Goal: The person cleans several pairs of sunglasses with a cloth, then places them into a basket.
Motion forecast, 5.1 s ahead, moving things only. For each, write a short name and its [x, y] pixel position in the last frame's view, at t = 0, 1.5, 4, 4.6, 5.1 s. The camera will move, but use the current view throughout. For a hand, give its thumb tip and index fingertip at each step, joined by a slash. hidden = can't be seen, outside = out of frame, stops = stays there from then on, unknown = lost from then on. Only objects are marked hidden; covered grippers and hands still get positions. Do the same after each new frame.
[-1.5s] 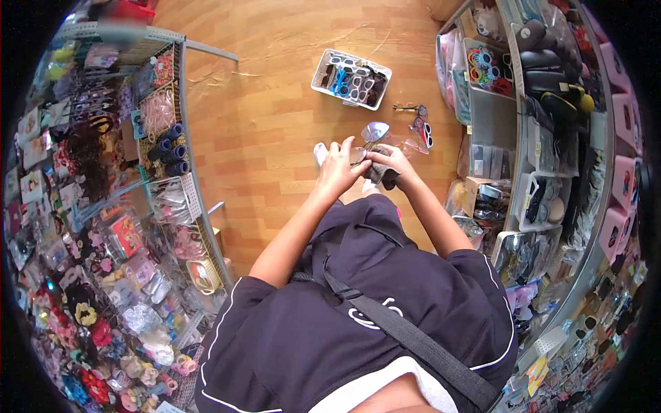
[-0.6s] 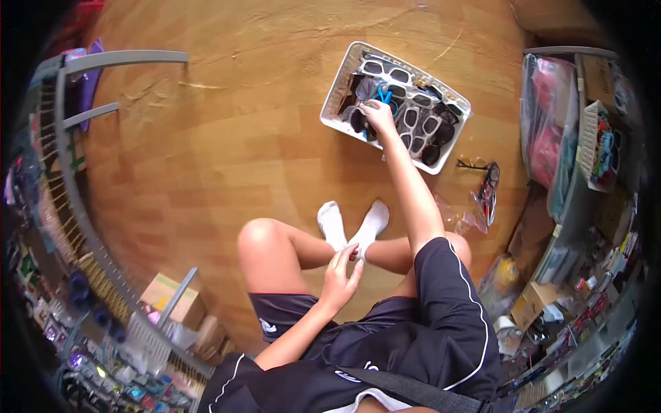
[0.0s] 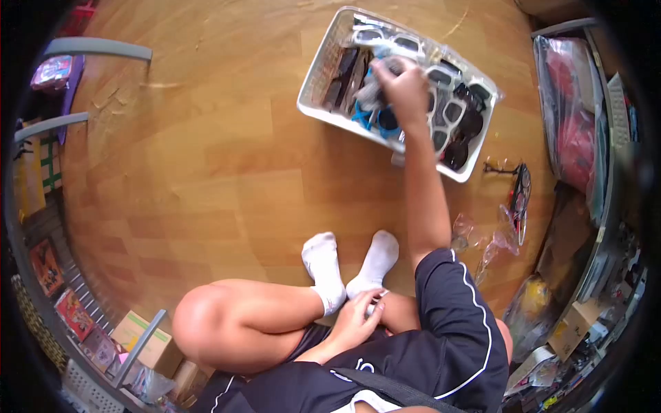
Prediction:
grey cleaning cloth: [374, 87] [524, 283] [481, 260] [499, 289] [419, 310]
round pink sunglasses: [499, 246] [499, 246] [499, 246] [516, 268] [398, 299]
left hand: [382, 304]/[380, 289] outside unknown
right hand: [376, 64]/[390, 65] [546, 277]/[543, 270] [490, 249]/[503, 241] [508, 281]/[516, 277] [444, 303]/[445, 278]

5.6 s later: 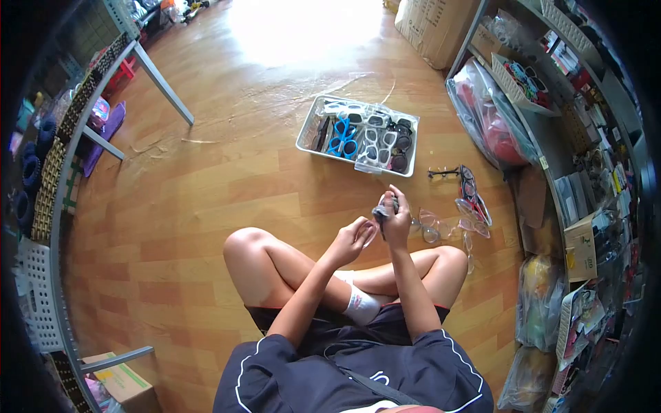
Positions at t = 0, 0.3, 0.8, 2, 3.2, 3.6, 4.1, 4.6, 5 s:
grey cleaning cloth: [384, 214] [388, 211] [385, 212] [408, 213] [406, 218] [392, 218] [395, 231] [401, 226] [422, 220]
round pink sunglasses: [375, 222] [375, 228] [375, 232] [387, 216] [386, 219] [379, 215] [387, 227] [389, 226] [375, 214]
left hand: [369, 228]/[372, 222] [375, 232]/[376, 228] [376, 233]/[379, 231] [373, 224]/[378, 219] [367, 221]/[372, 226] [364, 220]/[366, 221] [374, 233]/[375, 232] [376, 231]/[378, 235] [358, 218]/[367, 223]
right hand: [388, 194]/[388, 188] [384, 197]/[393, 193] [374, 207]/[389, 197] [409, 197]/[416, 192] [417, 202]/[406, 199] [393, 203]/[397, 194] [390, 215]/[394, 204] [400, 206]/[402, 198] [435, 204]/[422, 202]

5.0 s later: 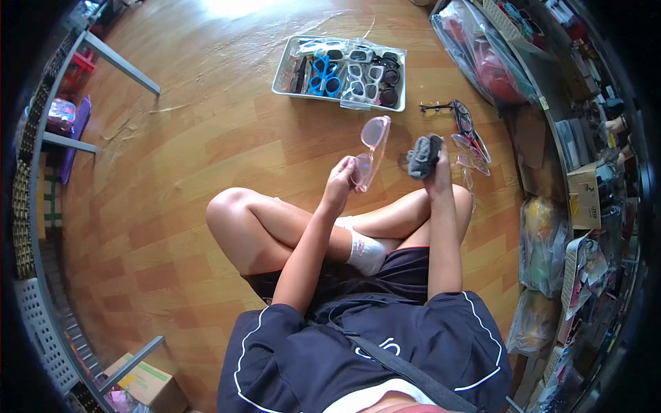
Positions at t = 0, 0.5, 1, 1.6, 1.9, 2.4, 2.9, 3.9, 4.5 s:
grey cleaning cloth: [423, 157] [395, 161] [393, 163] [382, 160] [399, 164] [391, 170] [393, 166] [378, 188] [411, 162]
round pink sunglasses: [370, 153] [371, 161] [374, 166] [369, 165] [364, 154] [305, 75] stops
clear grey-framed glasses: [428, 168] [428, 168] [428, 168] [428, 168] [428, 168] [428, 168] [428, 168] [379, 156] [383, 144]
pink cat-eye sunglasses: [438, 161] [438, 161] [438, 161] [438, 161] [438, 161] [438, 161] [438, 161] [381, 138] hidden
left hand: [352, 159]/[362, 163] [361, 171]/[366, 181] [372, 178]/[374, 192] [369, 185]/[370, 193] [346, 163]/[351, 168] [298, 75]/[294, 78] [337, 82]/[335, 73] [371, 151]/[366, 146] [373, 147]/[367, 145]
right hand: [437, 140]/[421, 137] [404, 150]/[389, 131] [392, 142]/[391, 146] [386, 148]/[386, 148] [401, 153]/[400, 150] [392, 157]/[392, 155] [393, 153]/[392, 153] [378, 181]/[380, 179] [420, 147]/[418, 144]

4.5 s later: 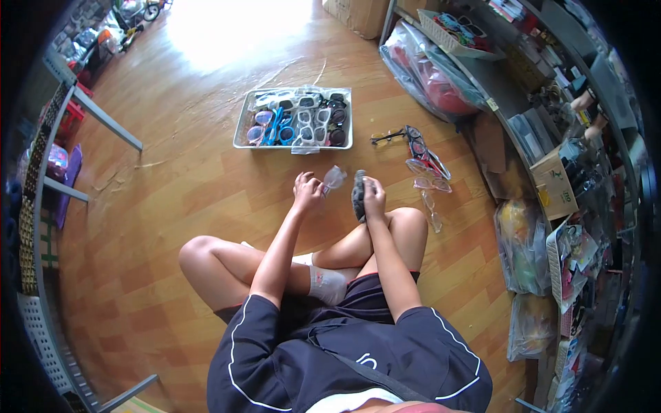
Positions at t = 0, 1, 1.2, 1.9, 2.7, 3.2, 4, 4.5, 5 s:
grey cleaning cloth: [359, 194] [348, 186] [350, 185] [336, 191] [334, 206] [328, 213] [332, 218] stops
clear grey-framed glasses: [329, 182] [339, 203] [345, 203] [326, 177] [324, 189] [294, 188] [319, 193] stops
left hand: [323, 187]/[319, 185] [333, 188]/[349, 200] [339, 185]/[352, 202] [315, 180]/[328, 181] [327, 194]/[331, 193] [294, 191]/[305, 191] [313, 192]/[321, 206] stops
right hand: [365, 179]/[364, 176] [348, 182]/[358, 168] [351, 183]/[358, 167] [336, 191]/[347, 164] [330, 207]/[335, 188] [325, 216]/[324, 190] [327, 215]/[319, 201] stops

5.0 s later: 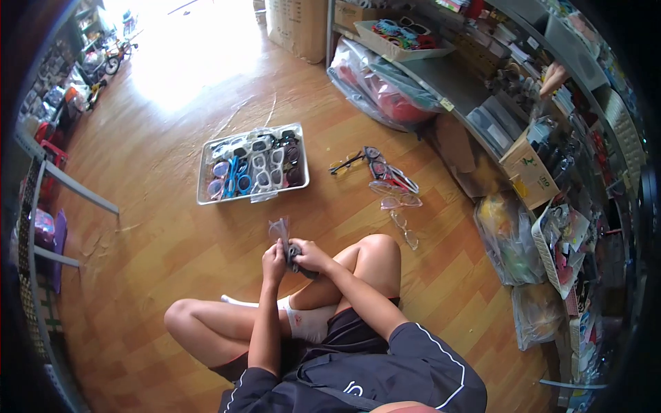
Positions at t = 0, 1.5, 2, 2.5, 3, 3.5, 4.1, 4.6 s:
grey cleaning cloth: [299, 260] [311, 228] [297, 242] [315, 223] [319, 220] [305, 245] [309, 229] [325, 217]
clear grey-framed glasses: [281, 237] [301, 224] [243, 194] [291, 159] [292, 164] stops
pink cat-eye sunglasses: [282, 234] [282, 234] [282, 234] [282, 234] [285, 233] [302, 254] [241, 173] [246, 173]
left hand: [280, 241]/[286, 248] [284, 209]/[287, 224] [239, 188]/[238, 197] [295, 165]/[286, 170] [295, 237]/[286, 237] [310, 263]/[301, 254] [252, 181]/[238, 173] [325, 167]/[325, 165]
right hand: [293, 257]/[286, 244] [311, 219]/[309, 204] [290, 233]/[285, 221] [315, 209]/[315, 204] [328, 207]/[320, 204] [300, 232]/[305, 221] [315, 209]/[309, 215] [337, 203]/[325, 206]

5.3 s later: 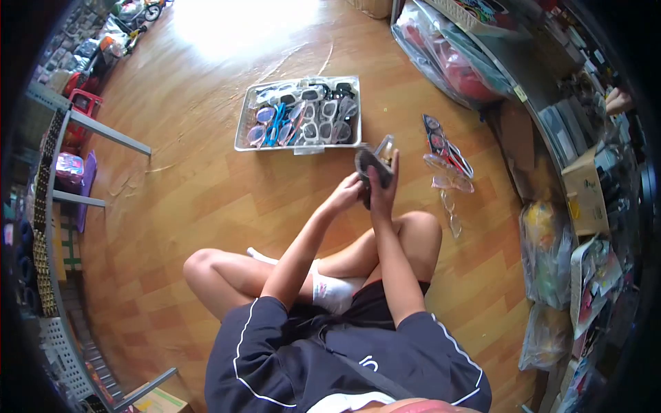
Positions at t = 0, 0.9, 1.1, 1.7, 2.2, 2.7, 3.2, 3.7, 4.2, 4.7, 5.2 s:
grey cleaning cloth: [372, 171] [328, 202] [350, 202] [386, 185] [379, 180] [382, 180] [415, 186] [405, 182] [348, 185] [346, 187] [353, 187]
yellow-lens sunglasses: [383, 153] [329, 192] [349, 193] [307, 158] [320, 122] [325, 120] stops
black-framed glasses: [434, 133] [434, 133] [434, 133] [434, 133] [434, 133] [434, 133] [434, 134] [386, 150] [357, 175] [352, 180] [350, 201]
left hand: [367, 177]/[373, 181] [339, 218]/[329, 217] [351, 224]/[343, 224] [297, 179]/[303, 184] [308, 129]/[311, 136] [305, 123]/[295, 124] [439, 152]/[425, 157] [372, 159]/[371, 153] [340, 184]/[339, 181] [337, 204]/[337, 190] [339, 217]/[344, 203]
right hand: [376, 168]/[396, 153] [327, 200]/[335, 176] [347, 197]/[356, 180] [396, 173]/[384, 176] [389, 171]/[376, 170] [392, 170]/[384, 169] [425, 184]/[419, 182] [419, 175]/[412, 176] [347, 184]/[360, 171] [345, 185]/[365, 164] [354, 182]/[367, 165]

